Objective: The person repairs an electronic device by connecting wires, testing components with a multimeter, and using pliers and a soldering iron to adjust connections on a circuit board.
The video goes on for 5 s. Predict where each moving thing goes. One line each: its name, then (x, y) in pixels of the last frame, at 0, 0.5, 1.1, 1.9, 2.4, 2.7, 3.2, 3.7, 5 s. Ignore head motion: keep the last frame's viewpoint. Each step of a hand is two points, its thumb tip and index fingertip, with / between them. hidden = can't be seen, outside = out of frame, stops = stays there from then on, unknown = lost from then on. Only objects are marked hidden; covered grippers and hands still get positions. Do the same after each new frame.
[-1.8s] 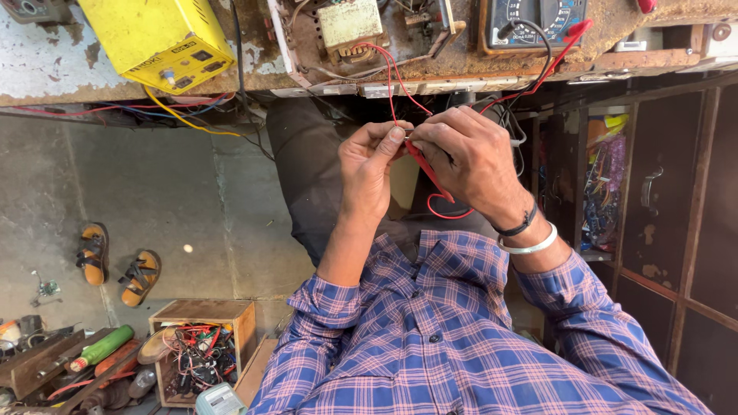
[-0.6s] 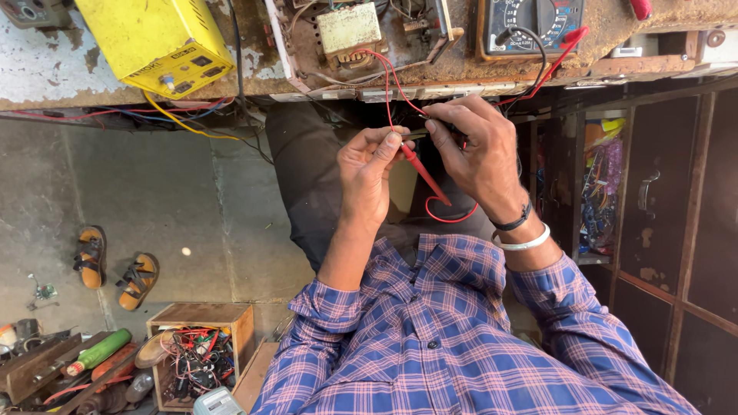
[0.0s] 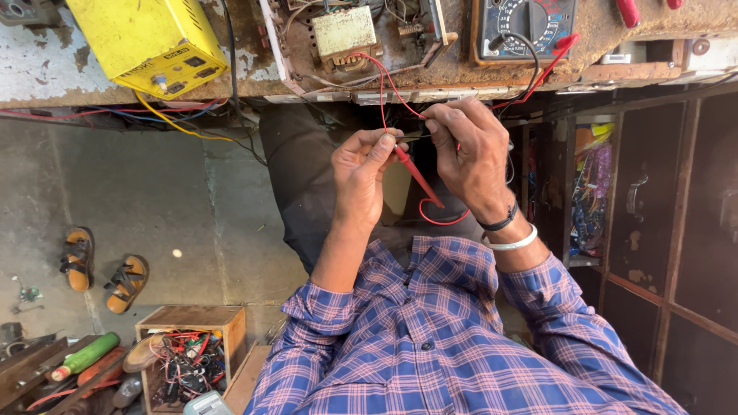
red multimeter probe: (416, 174) (407, 179) (411, 195) (398, 202) (397, 200) (398, 199) (400, 201) hidden hidden
black multimeter probe: (432, 134) hidden hidden (414, 194) (413, 192) (416, 191) (418, 194) hidden (437, 178)
left hand: (387, 140)/(391, 135) (386, 144)/(370, 107) (347, 139)/(339, 123) (335, 71)/(331, 59) (348, 69)/(330, 57) (348, 76)/(333, 56) (338, 84)/(343, 58) (370, 61)/(367, 33) (360, 46)/(360, 21)
right hand: (428, 119)/(427, 111) (419, 188)/(425, 184) (431, 206)/(435, 182) (401, 195)/(409, 185) (402, 192)/(410, 184) (404, 191)/(411, 183) (402, 193)/(411, 184) (427, 184)/(435, 171) (426, 178)/(434, 169)

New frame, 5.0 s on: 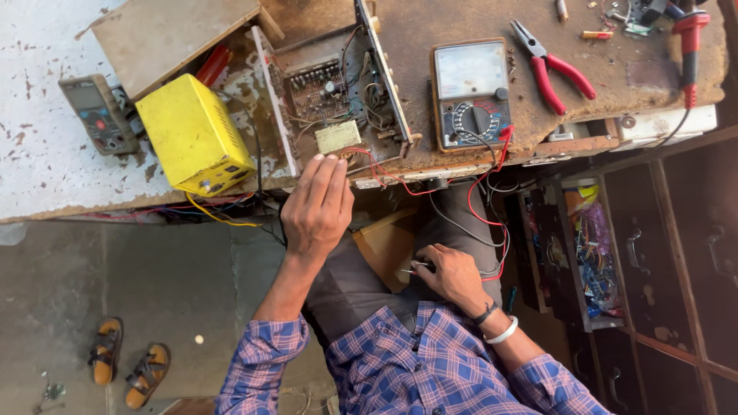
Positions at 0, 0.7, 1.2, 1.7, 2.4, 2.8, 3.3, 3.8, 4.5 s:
red multimeter probe: hidden (413, 280) (412, 288) (413, 288) (434, 298) stops
black multimeter probe: (424, 265) (423, 269) (418, 274) (419, 271) (506, 157) (398, 153) (426, 221) (429, 227) (427, 229)
open metal chassis with circuit board and transformer: (332, 95) (332, 95) (332, 95) (332, 95) (330, 141) (308, 144) (296, 170) (316, 180) (314, 184)
left hand: (344, 175)/(342, 160) (341, 138)/(329, 119) (342, 133)/(336, 128) (347, 137)/(332, 132) (336, 130)/(325, 127) unknown
right hand: (415, 266)/(421, 257) (412, 271)/(417, 263) (407, 273)/(412, 266) (405, 271)/(412, 265) (461, 157)/(468, 146) (368, 150)/(378, 120) (405, 200)/(414, 173) (410, 208)/(418, 180) (408, 211)/(413, 183)

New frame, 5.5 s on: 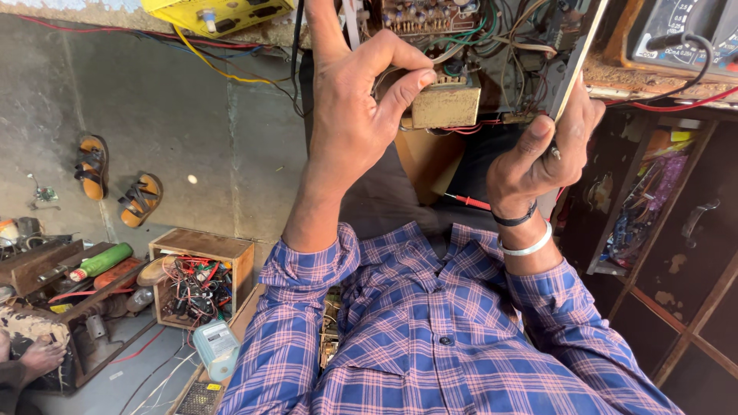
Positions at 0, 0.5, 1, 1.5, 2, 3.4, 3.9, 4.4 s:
open metal chassis with circuit board and transformer: (470, 38) (469, 37) (474, 36) (470, 40) (467, 51) (475, 63) (475, 62) (470, 58)
left hand: (431, 74)/(417, 70) (425, 54)/(407, 60) (403, 47)/(421, 22) (437, 68)/(408, 59) (405, 33)/(406, 24) (412, 85)/(398, 70) (400, 87)/(403, 70) (452, 77)/(416, 12)

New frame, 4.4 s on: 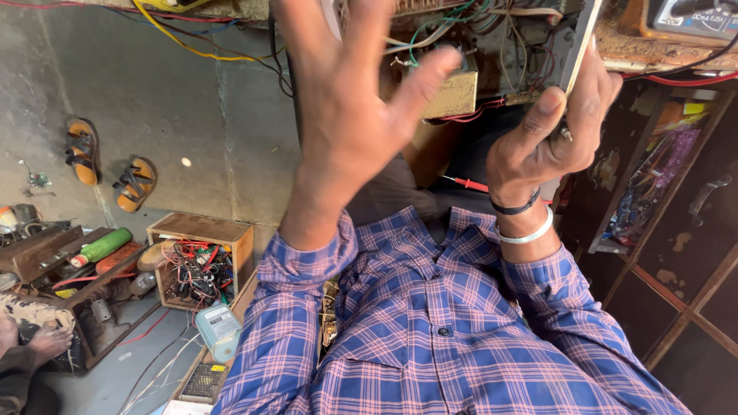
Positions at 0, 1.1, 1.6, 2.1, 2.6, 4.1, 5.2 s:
black multimeter probe: (565, 135) (589, 124) hidden hidden hidden hidden hidden
open metal chassis with circuit board and transformer: (470, 30) outside outside outside outside outside outside
red-handled needle-nose pliers: hidden outside outside outside hidden (599, 16) (583, 10)
left hand: (449, 53)/outside (480, 42)/(472, 39) (505, 23)/(479, 14) (493, 21)/(463, 14) outside (489, 90)/(486, 18) (485, 88)/(491, 4)
right hand: (552, 93)/(582, 34) (566, 100)/(604, 48) (561, 137)/(596, 78) outside unknown

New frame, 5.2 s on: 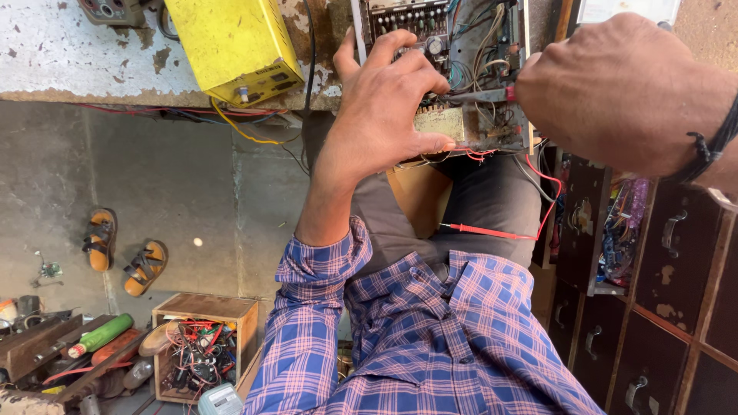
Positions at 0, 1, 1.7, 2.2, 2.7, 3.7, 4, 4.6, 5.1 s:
open metal chassis with circuit board and transformer: (444, 58) (443, 57) (445, 55) (443, 62) (433, 43) (433, 43) (433, 43) (431, 56) (435, 59)
red-handled needle-nose pliers: (507, 93) (508, 94) (518, 89) (567, 63) (553, 131) (673, 173) (578, 93) (495, 85) (492, 90)
left hand: (449, 146)/(443, 92) (446, 148)/(445, 92) (449, 145)/(445, 92) (460, 128)/(449, 64) (533, 142)/(523, 90) (391, 26)/(380, 24) (372, 98)/(352, 73) (430, 150)/(419, 80) (435, 150)/(426, 81)
right hand: (573, 120)/(584, 98) (547, 109)/(579, 98) (559, 103)/(581, 81) (597, 89)/(568, 83) (580, 172)/(538, 149) (678, 210)/(596, 178) (587, 135)/(571, 110) (538, 96)/(558, 72) (527, 102)/(563, 85)

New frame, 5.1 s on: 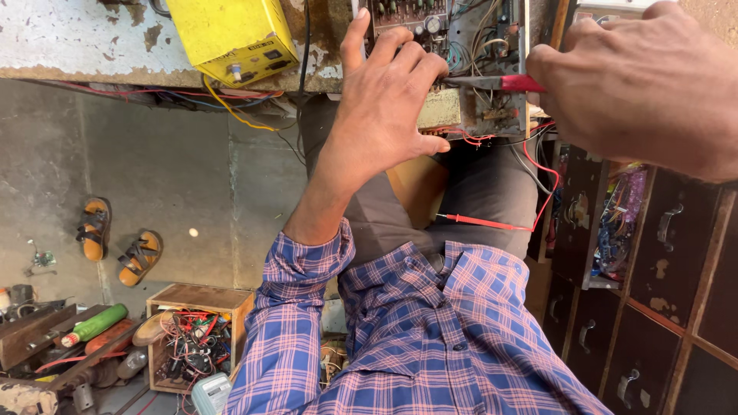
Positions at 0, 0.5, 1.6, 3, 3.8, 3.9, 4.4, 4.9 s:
red-handled needle-nose pliers: (509, 83) (506, 97) hidden (518, 74) (511, 76) (511, 76) (510, 82) (550, 12)
left hand: (445, 145)/(439, 72) (457, 148)/(425, 87) (452, 139)/(430, 82) (456, 132)/(431, 73) (455, 135)/(429, 73) (457, 135)/(430, 74) (456, 136)/(429, 79) (456, 131)/(434, 74)
right hand: (545, 96)/(583, 79) (536, 109)/(570, 99) (578, 53)/(613, 31) (555, 84)/(586, 65) (528, 99)/(580, 70) (528, 99)/(586, 73) (533, 96)/(589, 85) (572, 62)/(620, 57)

